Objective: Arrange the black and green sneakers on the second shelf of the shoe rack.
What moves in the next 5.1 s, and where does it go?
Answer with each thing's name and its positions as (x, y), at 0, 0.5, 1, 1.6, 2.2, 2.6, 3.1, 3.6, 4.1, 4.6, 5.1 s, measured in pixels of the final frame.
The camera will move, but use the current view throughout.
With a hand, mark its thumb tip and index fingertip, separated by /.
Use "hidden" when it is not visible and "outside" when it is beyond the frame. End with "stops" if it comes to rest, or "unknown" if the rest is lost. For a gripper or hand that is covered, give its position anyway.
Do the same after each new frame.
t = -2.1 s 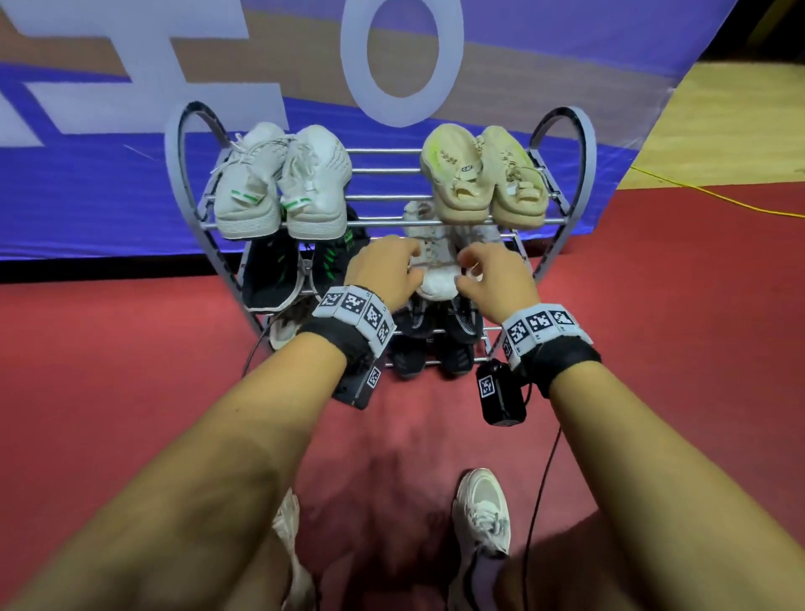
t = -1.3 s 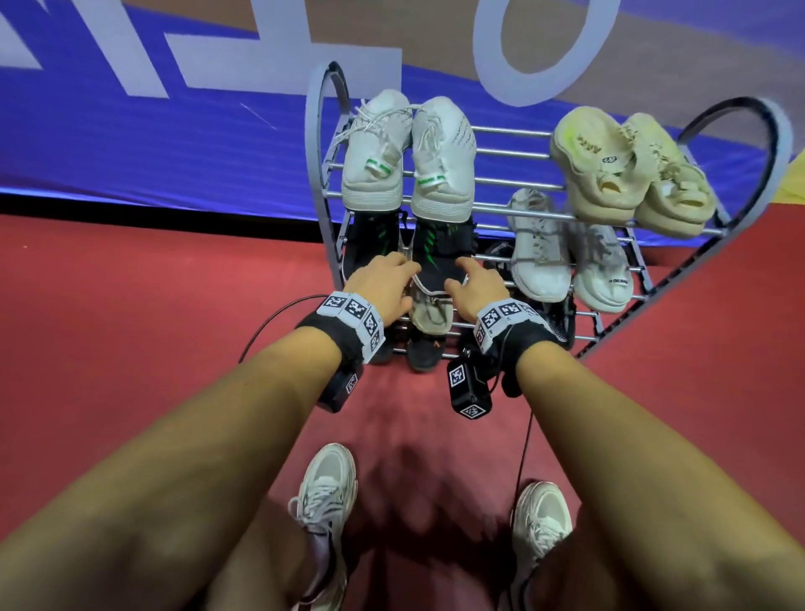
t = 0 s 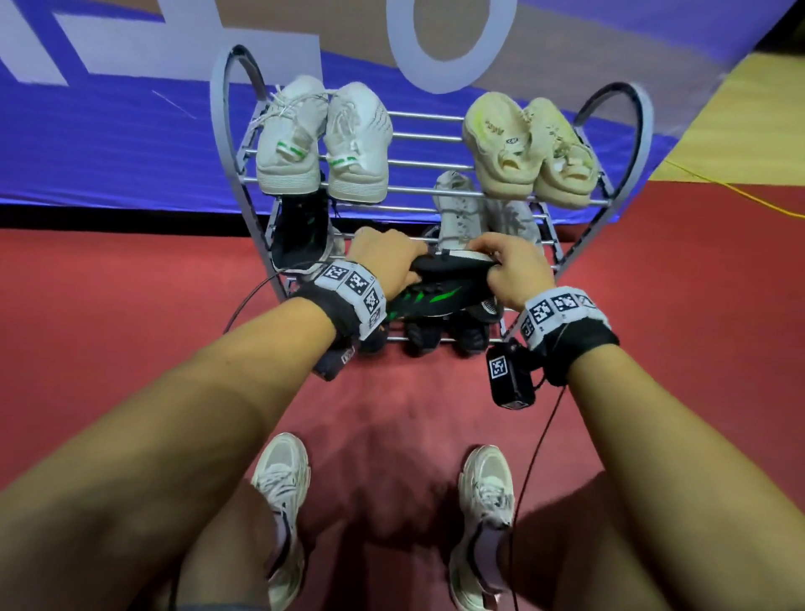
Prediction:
black and green sneaker: (431, 287) (391, 294) (374, 256) (365, 239) (362, 230) (359, 218) stops
black and green sneaker: (301, 231) (301, 231) (301, 231) (301, 231) (301, 231) (304, 219) (309, 267) (348, 285) (327, 284) (306, 247) (304, 239)
left hand: (418, 271)/(420, 253) (389, 278)/(362, 279) (340, 240)/(323, 234) (325, 260)/(297, 236) (327, 268)/(291, 233) (333, 240)/(293, 225) (313, 267)/(289, 214) (306, 277)/(317, 256) (314, 289)/(300, 299) (297, 258)/(294, 259) (295, 262)/(292, 249)
right hand: (498, 273)/(463, 254) (415, 290)/(426, 259) (380, 276)/(391, 257) (381, 238)/(389, 230) (347, 270)/(374, 236) (342, 235)/(353, 247) (331, 277)/(325, 266) (391, 264)/(359, 246) (360, 273)/(364, 243) (318, 278)/(317, 262) (332, 253)/(328, 257)

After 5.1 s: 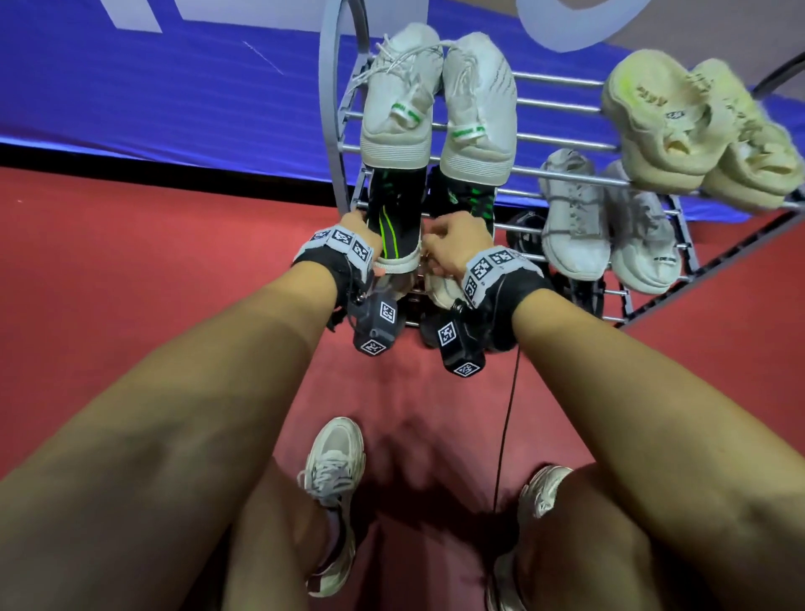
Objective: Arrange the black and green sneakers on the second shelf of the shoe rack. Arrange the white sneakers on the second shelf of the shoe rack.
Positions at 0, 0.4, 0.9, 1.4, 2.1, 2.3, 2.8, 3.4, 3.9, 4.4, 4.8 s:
black and green sneaker: (395, 219) (397, 198) (395, 198) (396, 212) stops
white sneaker: (575, 215) (575, 215) (575, 215) (575, 215) (575, 215) (575, 215) (576, 224) (579, 266) (573, 306) (583, 267) (578, 226)
left hand: (382, 243)/(379, 229) (422, 267)/(399, 220) (404, 248)/(400, 225) (454, 241)/(449, 213) (543, 283)/(553, 247) (552, 286)/(565, 245) (571, 278)/(566, 268) (602, 264)/(623, 221) (584, 282)/(563, 283) (581, 249)/(572, 258) (572, 270)/(573, 249)
right hand: (426, 238)/(420, 241) (445, 265)/(458, 219) (443, 263)/(455, 235) (491, 266)/(490, 232) (608, 292)/(607, 270) (599, 286)/(600, 270) (582, 269)/(574, 276) (643, 313)/(633, 273) (683, 280)/(664, 226) (618, 304)/(611, 275) (632, 248)/(624, 234)

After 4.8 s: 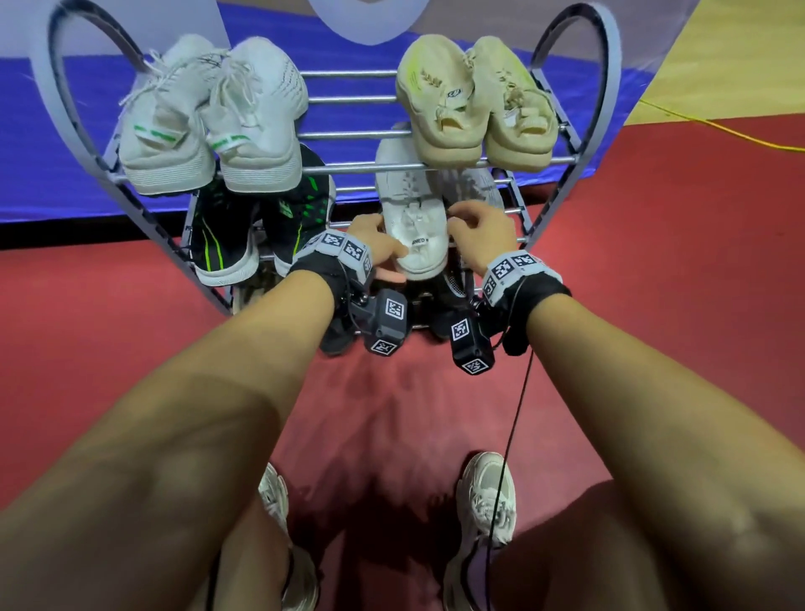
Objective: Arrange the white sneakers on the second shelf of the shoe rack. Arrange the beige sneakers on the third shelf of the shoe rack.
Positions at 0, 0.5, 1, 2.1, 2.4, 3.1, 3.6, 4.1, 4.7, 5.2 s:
white sneaker: (411, 212) (407, 205) (418, 200) (432, 204) stops
white sneaker: (472, 188) (474, 202) (484, 201) (492, 203) stops
beige sneaker: (257, 298) (257, 298) (257, 298) (257, 298) (257, 298) (264, 292) (263, 304) (302, 330) (267, 344) (257, 320)
left hand: (406, 256)/(406, 235) (419, 241)/(388, 210) (445, 257)/(423, 228) (360, 312)/(352, 300) (284, 341)/(281, 322) (255, 331)/(263, 297) (269, 332)/(267, 319) (255, 340)/(268, 292) (261, 361)/(253, 380) (246, 328)/(245, 327)
right hand: (454, 223)/(449, 211) (459, 250)/(479, 219) (469, 246)/(493, 223) (386, 303)/(384, 296) (331, 328)/(329, 319) (318, 311)/(308, 296) (266, 315)/(272, 315) (330, 320)/(325, 312) (309, 332)/(296, 314) (274, 328)/(274, 309)

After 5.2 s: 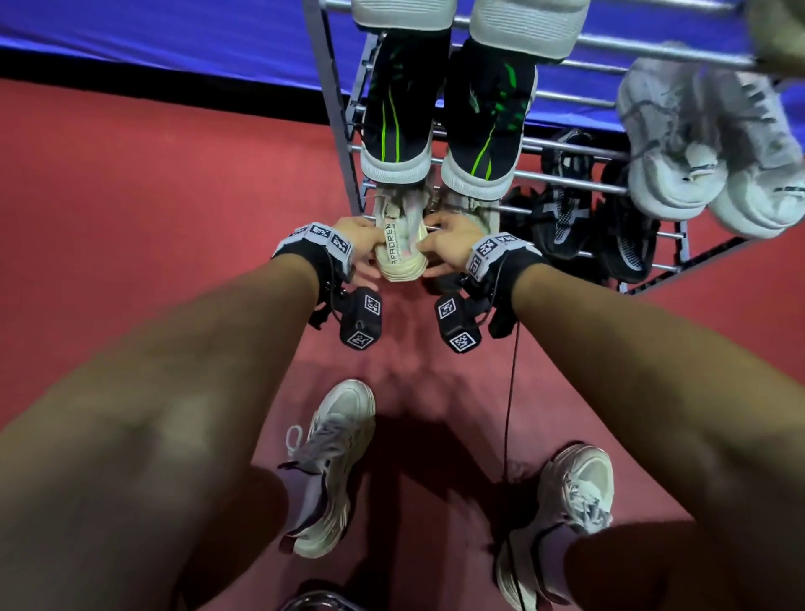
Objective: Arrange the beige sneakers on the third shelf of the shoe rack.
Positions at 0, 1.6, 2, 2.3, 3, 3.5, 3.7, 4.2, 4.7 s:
beige sneaker: (401, 233) (399, 208) stops
beige sneaker: (470, 210) (487, 219) (499, 278) (503, 303) (495, 282) (478, 245) (479, 234) (453, 217) (452, 217)
left hand: (388, 240)/(388, 238) (396, 233)/(381, 223) (460, 250)/(467, 209) (468, 282)/(458, 264) (479, 294)/(465, 294) (460, 228)/(450, 247) (445, 202)/(437, 218) (407, 227)/(389, 211) (409, 236)/(398, 234)
right hand: (416, 247)/(416, 225) (498, 244)/(487, 231) (542, 288)/(531, 265) (555, 292)/(530, 270) (520, 257)/(522, 212) (490, 285)/(493, 247) (487, 258)/(496, 223) (468, 217)/(475, 211) (440, 238)/(462, 202)

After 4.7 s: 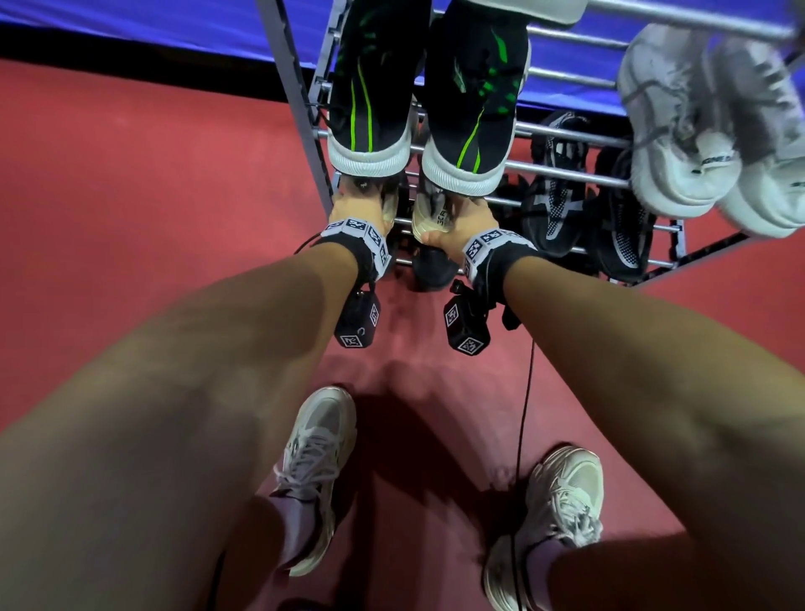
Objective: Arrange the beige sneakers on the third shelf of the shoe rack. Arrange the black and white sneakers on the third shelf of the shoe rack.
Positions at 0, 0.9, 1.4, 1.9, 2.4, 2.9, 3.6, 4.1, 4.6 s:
black and white mesh sneaker: (555, 184) (555, 184) (573, 184) (597, 219) (620, 310) (615, 327) (639, 236) (629, 212) (666, 214)
black and white mesh sneaker: (621, 227) (621, 227) (621, 227) (621, 227) (621, 227) (621, 227) (621, 227) (621, 227) (632, 241)
left hand: (388, 233)/(376, 231) (520, 257)/(521, 225) (551, 249)/(548, 227) (574, 230)/(574, 205) (562, 272)/(573, 241) (560, 299)/(528, 294) (563, 248)/(566, 237) (548, 223)/(527, 214) (568, 270)/(552, 222)
right hand: (423, 235)/(446, 194) (586, 274)/(593, 242) (575, 248)/(572, 254) (586, 268)/(577, 245) (646, 325)/(627, 292) (635, 287)/(615, 234) (585, 257)/(592, 233) (608, 278)/(607, 263) (593, 274)/(598, 278)

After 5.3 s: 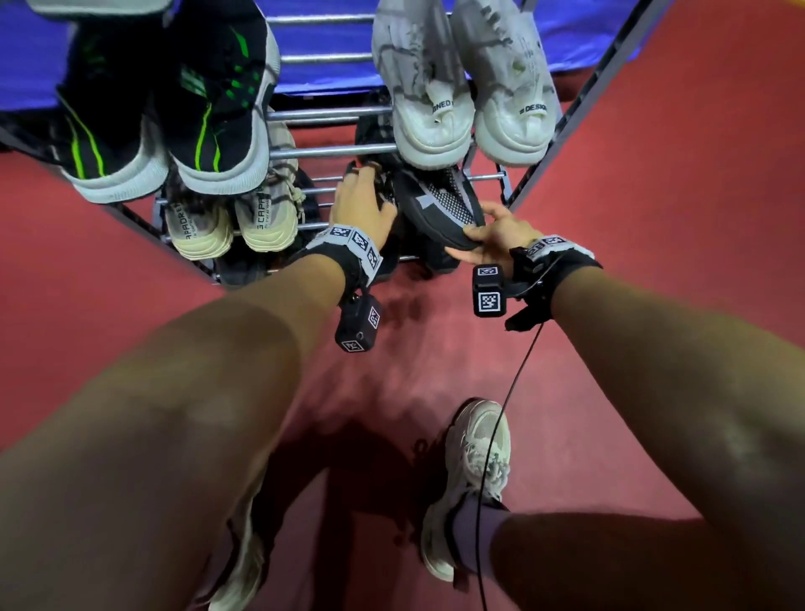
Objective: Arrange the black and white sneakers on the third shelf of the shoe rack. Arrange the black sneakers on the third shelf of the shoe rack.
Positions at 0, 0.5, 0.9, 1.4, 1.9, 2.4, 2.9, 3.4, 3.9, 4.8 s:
black and white mesh sneaker: (375, 151) (375, 151) (375, 151) (375, 151) (375, 151) (385, 171) (390, 175) stops
black and white mesh sneaker: (434, 202) (437, 254) (413, 273) (439, 264) (463, 213) (452, 198) (454, 196) (447, 197) (453, 192) (453, 192)
left hand: (388, 203)/(376, 179) (391, 246)/(399, 187) (381, 284)/(383, 263) (427, 283)/(427, 289) (452, 192)/(435, 201) (408, 229)/(385, 176) (408, 228)/(390, 182) (399, 241)/(378, 184) (277, 304)/(269, 277) (303, 295)/(299, 272)
right hand: (465, 237)/(465, 210) (501, 255)/(486, 233) (482, 230)/(446, 206) (454, 231)/(468, 196) (478, 241)/(480, 224) (464, 206)/(464, 200) (440, 218)/(470, 188) (442, 232)/(450, 172) (336, 302)/(324, 280) (334, 295)/(328, 281)

